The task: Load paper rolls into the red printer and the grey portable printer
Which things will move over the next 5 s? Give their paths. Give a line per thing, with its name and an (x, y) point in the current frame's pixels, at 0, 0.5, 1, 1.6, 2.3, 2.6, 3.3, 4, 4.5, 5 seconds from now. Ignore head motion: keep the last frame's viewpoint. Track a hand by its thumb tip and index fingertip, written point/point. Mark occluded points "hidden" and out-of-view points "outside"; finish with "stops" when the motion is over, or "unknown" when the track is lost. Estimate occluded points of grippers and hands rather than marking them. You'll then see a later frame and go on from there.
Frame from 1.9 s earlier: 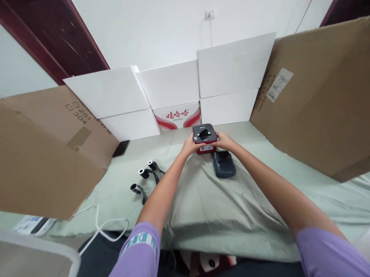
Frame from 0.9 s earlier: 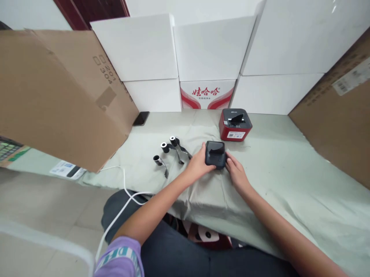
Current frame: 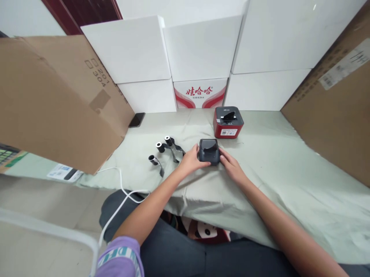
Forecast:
grey portable printer: (209, 152) (209, 151) (209, 152) (208, 151) (197, 153) stops
black paper roll with white core: hidden hidden hidden hidden (212, 144) (211, 136) (173, 119) (180, 127) (181, 131) hidden
left hand: (211, 165)/(202, 147) (211, 164)/(205, 148) (211, 164)/(205, 149) (210, 164)/(205, 149) (223, 219)/(227, 204) (222, 216)/(224, 199) (224, 222)/(229, 212) (226, 224)/(220, 219) stops
right hand: (219, 155)/(216, 147) (219, 155)/(216, 147) (218, 155)/(216, 147) (220, 151)/(217, 143) (211, 148)/(210, 144) (214, 140)/(213, 137) (170, 122)/(173, 121) (177, 119)/(179, 125) (176, 129)/(181, 129) unknown

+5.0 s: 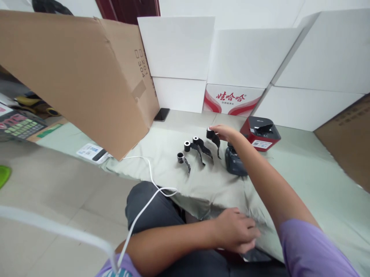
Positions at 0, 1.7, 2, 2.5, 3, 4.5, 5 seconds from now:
grey portable printer: (234, 162) (234, 162) (234, 162) (234, 162) (240, 162) (283, 170) (292, 170)
black paper roll with white core: (196, 142) hidden (243, 150) (241, 154) hidden hidden hidden
left hand: (255, 242)/(249, 235) (253, 245)/(248, 237) (251, 243)/(246, 237) (250, 243)/(245, 237) (250, 243)/(245, 237) (250, 225)/(247, 223) (254, 129)/(251, 126)

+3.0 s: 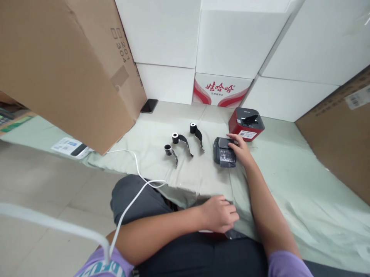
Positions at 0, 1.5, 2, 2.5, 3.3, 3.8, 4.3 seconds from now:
red printer: (247, 124) (247, 124) (245, 125) (236, 147) (236, 149) (237, 150) (235, 148)
grey portable printer: (225, 152) (262, 157) (266, 157) stops
white paper roll with dark tail: hidden hidden hidden hidden (230, 143) (232, 142) (212, 117)
left hand: (232, 224)/(229, 219) (233, 208)/(230, 207) (240, 120)/(238, 117) (224, 147)/(221, 140) (219, 142)/(222, 135) (229, 144)/(235, 144) (210, 123)/(215, 115)
right hand: (228, 144)/(226, 136) (251, 144)/(273, 131) (253, 118)/(248, 120) (247, 144)/(239, 142) (240, 159)/(245, 145) stops

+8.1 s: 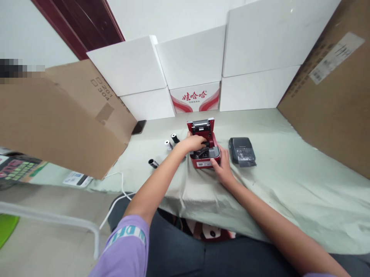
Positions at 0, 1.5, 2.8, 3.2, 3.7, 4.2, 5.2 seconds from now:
red printer: (205, 152) (205, 150) (231, 115) (230, 121) stops
grey portable printer: (242, 151) (242, 151) (242, 151) (242, 151) (227, 153) (200, 151) (199, 152)
left hand: (205, 145)/(207, 145) (205, 142)/(203, 149) (233, 126)/(221, 102) (232, 138)/(216, 127) (230, 172)/(219, 140) (199, 166)/(194, 148) (198, 164)/(194, 147)
right hand: (211, 158)/(215, 144) (211, 158)/(216, 145) (231, 125)/(235, 107) (242, 126)/(244, 120) (235, 140)/(230, 135) (208, 141)/(207, 135) (213, 141)/(210, 138)

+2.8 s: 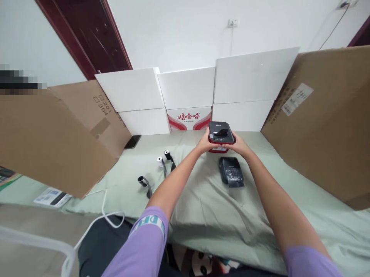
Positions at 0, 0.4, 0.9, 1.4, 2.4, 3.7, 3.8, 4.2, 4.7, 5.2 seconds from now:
grey portable printer: (231, 171) (231, 171) (217, 171) (191, 169) (191, 170) (191, 170) (192, 170) (191, 169) (192, 167) (188, 167)
left hand: (222, 146)/(211, 124) (222, 157)/(207, 146) (220, 191)/(210, 158) (190, 185)/(186, 165) (189, 183)/(186, 165) (190, 183)/(186, 165) (190, 183)/(186, 165) (191, 182)/(187, 165) (193, 182)/(186, 164) (191, 184)/(188, 167)
right hand: (220, 145)/(224, 129) (231, 146)/(233, 141) (224, 159)/(220, 153) (200, 159)/(199, 153) (204, 160)/(202, 156) (204, 161)/(205, 157) (204, 161)/(205, 157) (202, 161)/(203, 155) (198, 158)/(197, 158) (197, 163)/(196, 159)

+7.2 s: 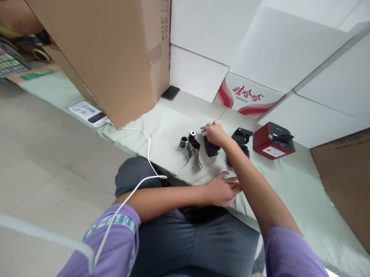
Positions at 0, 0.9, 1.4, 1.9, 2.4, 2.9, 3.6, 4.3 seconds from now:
white paper roll with dark tail: (205, 132) (201, 134) (211, 136) (235, 141) (227, 156) (225, 163) (229, 160) (232, 162)
left hand: (235, 196)/(241, 189) (235, 197)/(238, 191) (235, 197)/(242, 189) (233, 151)/(237, 151) (225, 166)/(239, 146) (225, 174)/(241, 157) (238, 157)/(226, 155) (234, 173)/(241, 145)
right hand: (209, 135)/(200, 129) (207, 134)/(200, 130) (214, 140)/(215, 134) (238, 144)/(240, 140) (231, 157)/(224, 151) (227, 161)/(220, 158) (253, 150)/(240, 147) (235, 156)/(229, 155)

